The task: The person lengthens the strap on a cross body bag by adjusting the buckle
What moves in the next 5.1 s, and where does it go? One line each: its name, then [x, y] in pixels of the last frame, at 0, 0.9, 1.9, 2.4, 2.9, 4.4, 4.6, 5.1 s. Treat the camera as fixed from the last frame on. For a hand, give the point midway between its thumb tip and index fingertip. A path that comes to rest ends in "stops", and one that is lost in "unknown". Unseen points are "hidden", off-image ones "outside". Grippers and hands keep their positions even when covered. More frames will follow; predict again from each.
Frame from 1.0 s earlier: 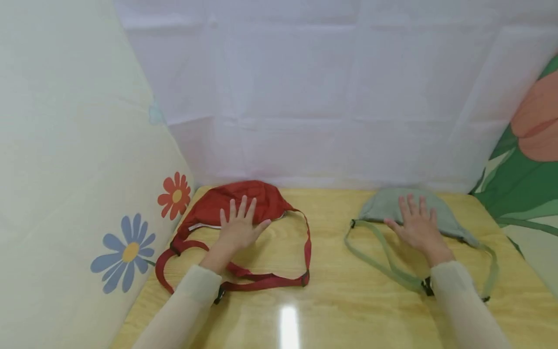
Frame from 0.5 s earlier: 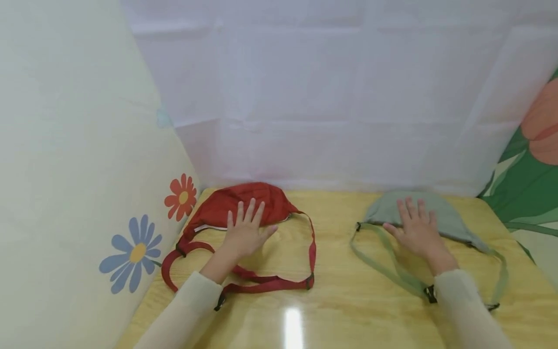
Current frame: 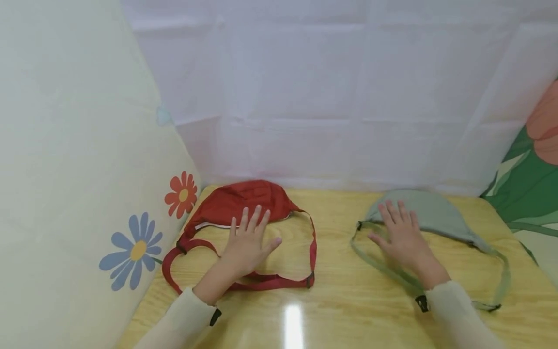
right hand: [355, 216] [323, 243] [293, 262] [290, 266] [292, 265] [284, 232] [282, 232] [275, 237]

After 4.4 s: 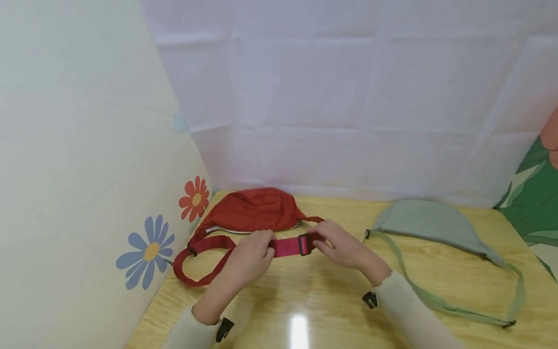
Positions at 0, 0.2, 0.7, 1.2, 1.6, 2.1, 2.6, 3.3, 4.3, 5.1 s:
left hand: [255, 246] [256, 245] [257, 243] [263, 245] [263, 242] [263, 243] [266, 243] [269, 242] [272, 241] [275, 240]

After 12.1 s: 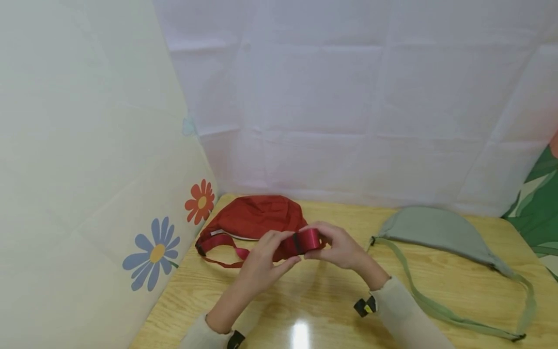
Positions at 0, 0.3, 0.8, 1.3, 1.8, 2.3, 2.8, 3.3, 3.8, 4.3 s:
right hand: [283, 243] [284, 244] [286, 243] [288, 245] [286, 247] [291, 242] [294, 240] [284, 246] stops

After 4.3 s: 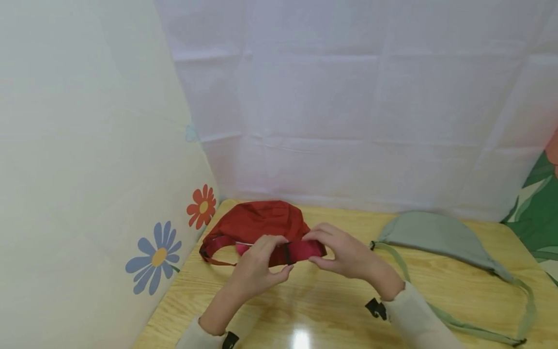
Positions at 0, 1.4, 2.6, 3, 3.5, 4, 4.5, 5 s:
left hand: [272, 252] [269, 250] [268, 250] [263, 251] stops
right hand: [288, 249] [289, 243] [282, 247] [288, 243] [293, 244] [291, 243] [276, 249] [274, 250]

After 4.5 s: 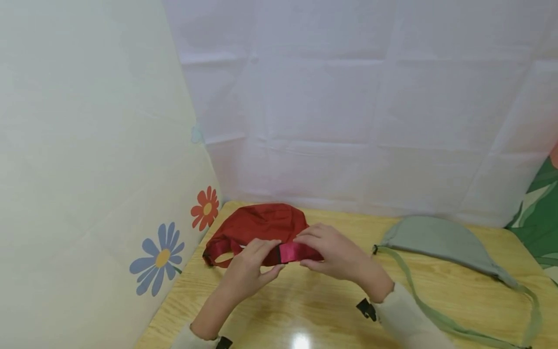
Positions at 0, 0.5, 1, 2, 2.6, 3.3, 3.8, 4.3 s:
left hand: [265, 253] [265, 253] [266, 254] [257, 257] [247, 259] stops
right hand: [279, 251] [277, 252] [277, 253] [283, 254] [287, 253] [286, 252] [272, 255] [261, 258]

